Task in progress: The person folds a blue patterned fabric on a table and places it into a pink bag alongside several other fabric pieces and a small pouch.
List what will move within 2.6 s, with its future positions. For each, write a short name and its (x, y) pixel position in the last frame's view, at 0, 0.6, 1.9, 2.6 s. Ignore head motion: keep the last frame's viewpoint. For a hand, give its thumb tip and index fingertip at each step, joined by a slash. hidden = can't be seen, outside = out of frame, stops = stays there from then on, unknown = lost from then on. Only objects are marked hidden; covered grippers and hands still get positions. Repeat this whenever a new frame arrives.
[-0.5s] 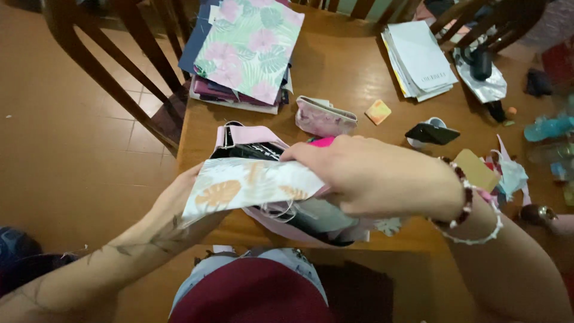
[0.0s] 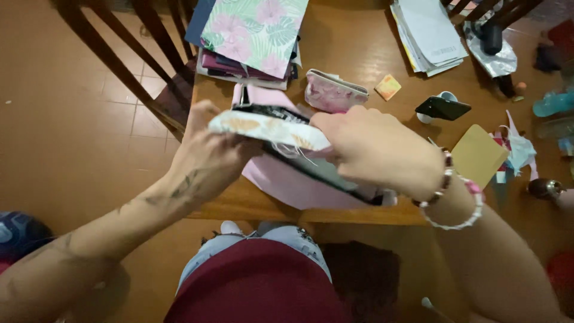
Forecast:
light pink shoulder bag: (300, 170) (302, 152) (230, 157) (252, 159)
left hand: (249, 142)/(269, 134) (262, 139)/(254, 145) (283, 136)/(265, 135) (313, 136)/(299, 127)
right hand: (341, 159)/(329, 152) (317, 167)/(317, 167) (369, 215)/(355, 208) (339, 149)/(340, 131)

